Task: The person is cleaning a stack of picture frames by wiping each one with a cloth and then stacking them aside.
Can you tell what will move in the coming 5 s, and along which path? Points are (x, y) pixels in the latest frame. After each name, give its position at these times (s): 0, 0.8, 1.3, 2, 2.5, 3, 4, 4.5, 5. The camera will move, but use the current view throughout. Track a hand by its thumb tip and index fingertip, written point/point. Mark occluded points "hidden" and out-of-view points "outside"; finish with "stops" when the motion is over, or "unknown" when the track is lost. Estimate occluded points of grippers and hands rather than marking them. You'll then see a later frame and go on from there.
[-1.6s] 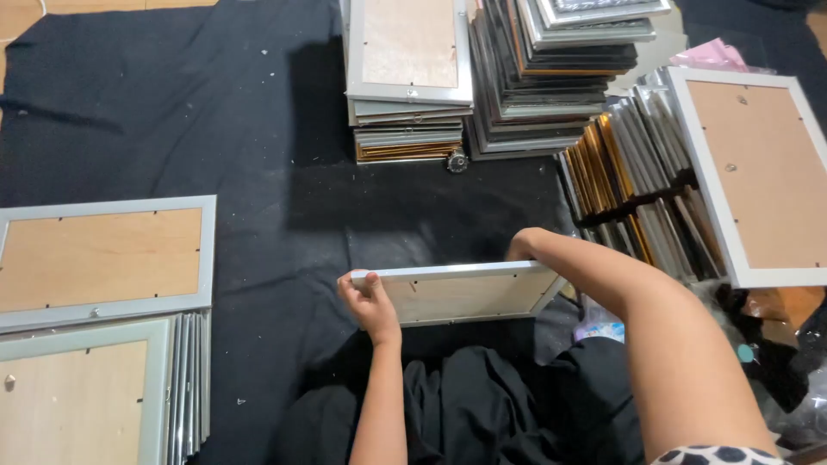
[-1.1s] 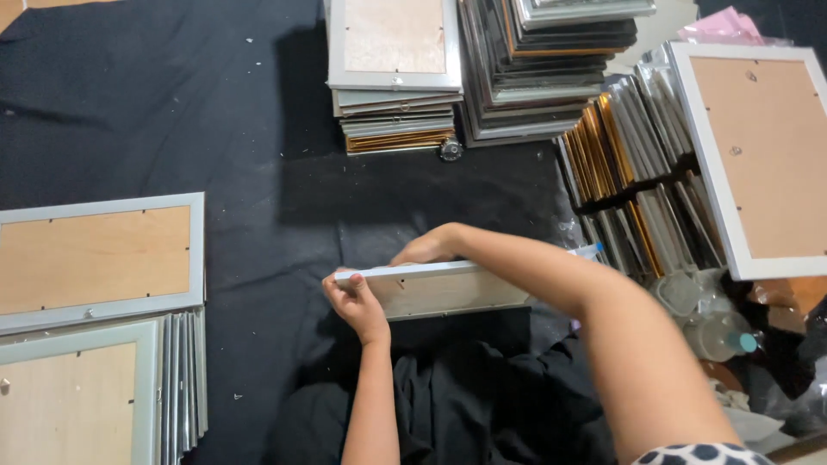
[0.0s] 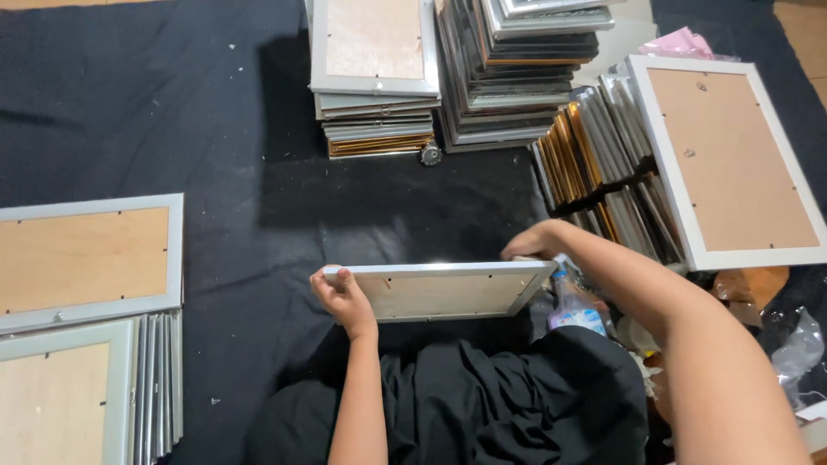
white picture frame with wooden back: (437, 291) (433, 286) (440, 304) (432, 297) (442, 303) (447, 303) (422, 263) (423, 273) (426, 279)
gray-beige wiping cloth: hidden hidden (406, 265) hidden hidden (565, 247) (473, 239) (440, 261) (515, 292)
left hand: (343, 265)/(337, 269) (340, 271)/(339, 275) (347, 275)/(340, 278) (353, 276)/(344, 279) (349, 274)/(341, 279) (340, 266)/(331, 275) (344, 265)/(315, 250) (350, 300)/(326, 294) (353, 322)/(336, 320)
right hand: (503, 257)/(509, 264) (495, 280)/(497, 280) (431, 263)/(430, 270) (352, 282)/(360, 277) (394, 261)/(407, 270) (548, 259)/(548, 240) (464, 250)/(482, 226) (444, 275)/(445, 265) (513, 268)/(516, 272)

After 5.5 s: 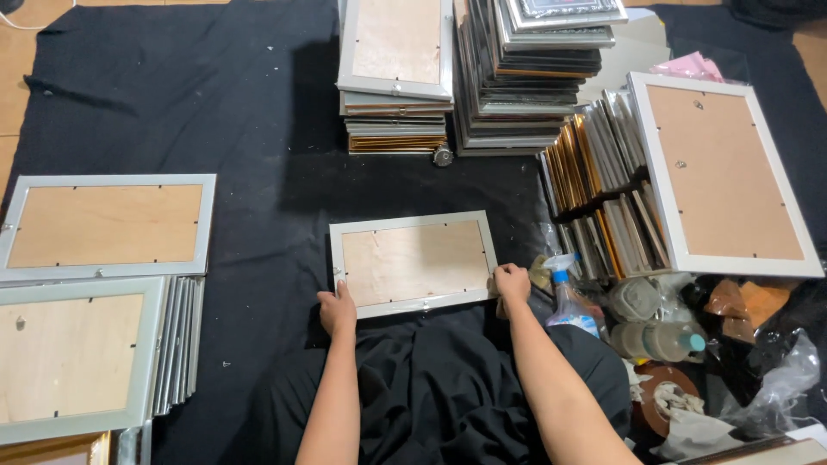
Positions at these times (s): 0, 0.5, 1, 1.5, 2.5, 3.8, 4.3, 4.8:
white picture frame with wooden back: (413, 264) (400, 269) (283, 199) (116, 200) (101, 224) stops
white picture frame with wooden back: (397, 36) (397, 36) (397, 36) (397, 36) (397, 36) (393, 43) (386, 150) (418, 269)
gray-beige wiping cloth: (503, 297) (503, 303) (394, 263) (230, 242) (276, 233) (438, 126) (477, 245) (527, 289)
left hand: (339, 282)/(334, 294) (311, 270)/(315, 289) (241, 270)/(268, 263) (281, 263)/(294, 265) (300, 277)/(311, 280) (352, 61)/(352, 76) (330, 161)/(332, 166) (377, 279)/(371, 275)
right hand: (498, 270)/(498, 270) (486, 262)/(488, 281) (374, 228)/(371, 222) (202, 212)/(207, 206) (251, 212)/(260, 212) (439, 81)/(437, 84) (477, 202)/(471, 192) (510, 257)/(508, 253)

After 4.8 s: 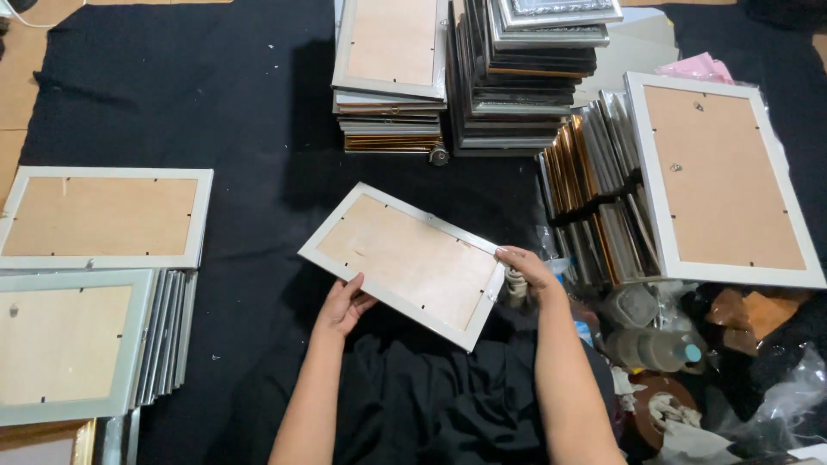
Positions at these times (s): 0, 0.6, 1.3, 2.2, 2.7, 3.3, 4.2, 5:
white picture frame with wooden back: (406, 265) (394, 247) (394, 244) (401, 240) stops
gray-beige wiping cloth: (516, 285) (482, 286) (479, 270) (446, 257) (367, 269) (358, 278) (348, 263) (368, 270)
left hand: (363, 275)/(358, 271) (375, 275)/(366, 275) (366, 282)/(366, 293) (359, 289)/(315, 268) (336, 277)/(315, 265) (333, 279)/(317, 265) (325, 277)/(314, 268) (354, 283)/(314, 260)
right hand: (498, 253)/(497, 249) (466, 260)/(476, 254) (484, 233)/(488, 240) (449, 265)/(448, 250) (348, 288)/(334, 273) (350, 292)/(348, 288) (328, 281)/(318, 274) (371, 280)/(362, 274)

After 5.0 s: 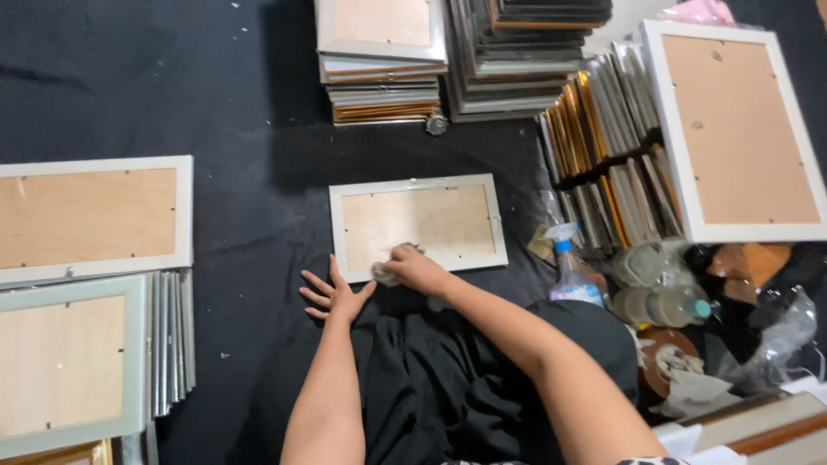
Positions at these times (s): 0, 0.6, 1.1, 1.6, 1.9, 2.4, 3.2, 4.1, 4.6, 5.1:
gray-beige wiping cloth: (392, 266) (339, 200) (338, 182) (464, 180) (379, 179) (487, 201) (499, 233) (502, 255) (413, 275) (482, 278)
left hand: (376, 280)/(331, 256) (363, 272)/(329, 258) (362, 274)/(328, 258) (366, 274)/(334, 256) (364, 273)/(333, 254) (363, 273)/(332, 255) (363, 271)/(331, 255) (362, 273)/(330, 257) (344, 266)/(329, 257) (338, 267)/(330, 257)
right hand: (395, 277)/(386, 271) (334, 211)/(320, 197) (332, 194)/(330, 185) (461, 180)/(463, 183) (380, 192)/(375, 182) (485, 207)/(491, 186) (503, 239)/(497, 226) (506, 261)/(507, 255) (359, 276)/(351, 268) (483, 262)/(476, 257)

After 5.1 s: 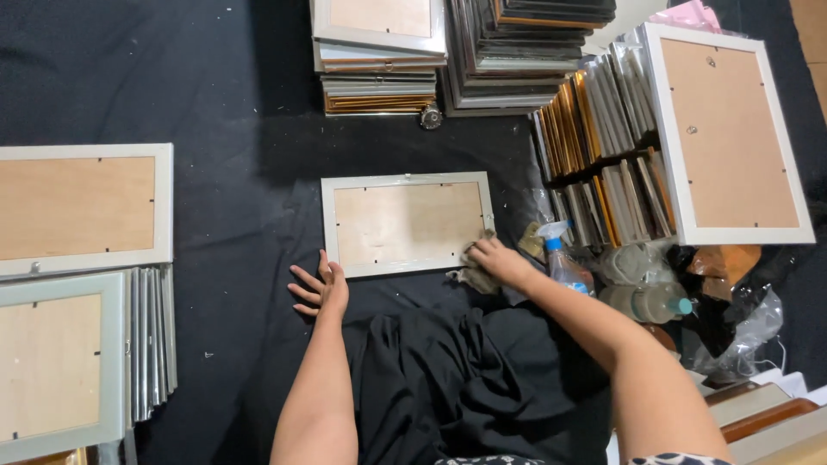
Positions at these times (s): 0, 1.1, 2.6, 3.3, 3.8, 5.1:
gray-beige wiping cloth: (477, 273) (329, 225) (371, 206) (471, 238) (449, 249) (348, 195)
left hand: (330, 260)/(321, 249) (342, 264)/(319, 252) (347, 265)/(322, 252) (345, 268)/(321, 253) (344, 267)/(319, 252) (368, 274)/(324, 255)
right hand: (478, 257)/(471, 252) (326, 240)/(317, 229) (357, 182)/(349, 169) (503, 256)/(498, 241) (441, 277)/(441, 257) (324, 218)/(333, 200)

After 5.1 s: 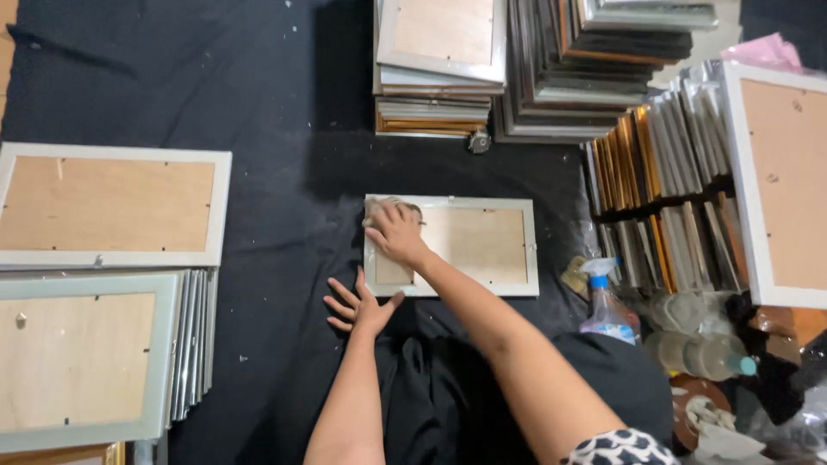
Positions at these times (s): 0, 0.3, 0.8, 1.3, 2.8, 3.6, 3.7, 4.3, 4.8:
gray-beige wiping cloth: (388, 211) (376, 258) (380, 272) (401, 254) (379, 271) (387, 294) (393, 280) (430, 193) (446, 263)
left hand: (401, 290)/(360, 268) (397, 285)/(356, 277) (384, 293)/(354, 264) (427, 277)/(419, 254) (381, 283)/(381, 263) (377, 304)/(394, 286) (380, 285)/(392, 273) (428, 205)/(431, 195) (439, 263)/(448, 252)
right hand: (363, 232)/(372, 215) (370, 280)/(360, 274) (388, 291)/(376, 274) (504, 265)/(518, 248) (506, 260)/(524, 241) stops

